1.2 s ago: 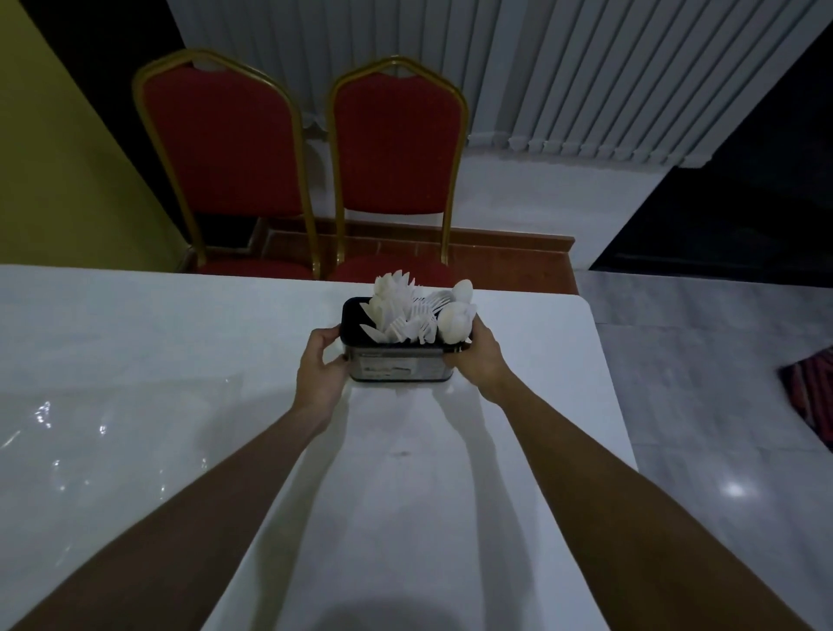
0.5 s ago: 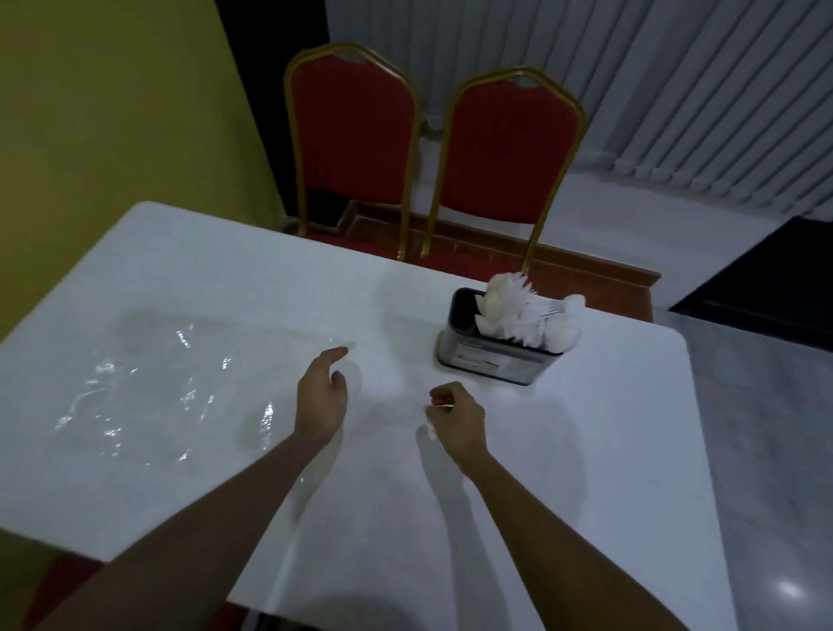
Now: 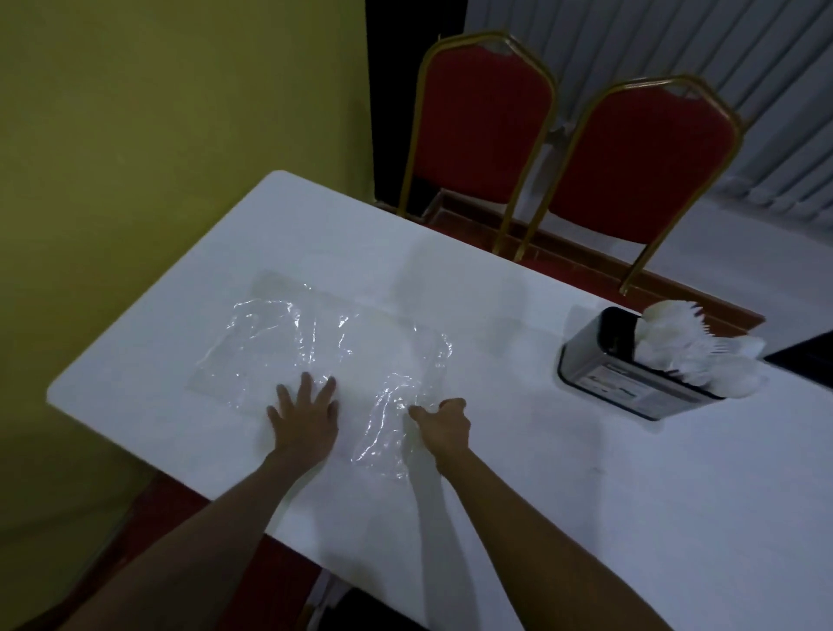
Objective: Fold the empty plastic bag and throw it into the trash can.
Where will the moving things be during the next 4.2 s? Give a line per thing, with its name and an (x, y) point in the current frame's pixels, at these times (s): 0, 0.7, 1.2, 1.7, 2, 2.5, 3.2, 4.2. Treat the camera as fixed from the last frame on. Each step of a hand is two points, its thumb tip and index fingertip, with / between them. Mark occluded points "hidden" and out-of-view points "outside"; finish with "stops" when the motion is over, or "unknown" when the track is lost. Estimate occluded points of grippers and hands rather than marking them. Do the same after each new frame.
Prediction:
clear plastic bag: (325, 371) (489, 450) (441, 431) (425, 425) (428, 427) (514, 474) outside (710, 563)
left hand: (330, 405)/(328, 386) (477, 488)/(463, 415) (399, 408)/(405, 401) (404, 396)/(390, 402) (398, 427)/(392, 401) (517, 470)/(519, 470) outside (781, 601)/(758, 592)
right hand: (412, 408)/(441, 407) (602, 486)/(622, 500) (465, 413)/(480, 423) (432, 423)/(411, 418) (474, 421)/(505, 421) (582, 494)/(595, 495) outside outside

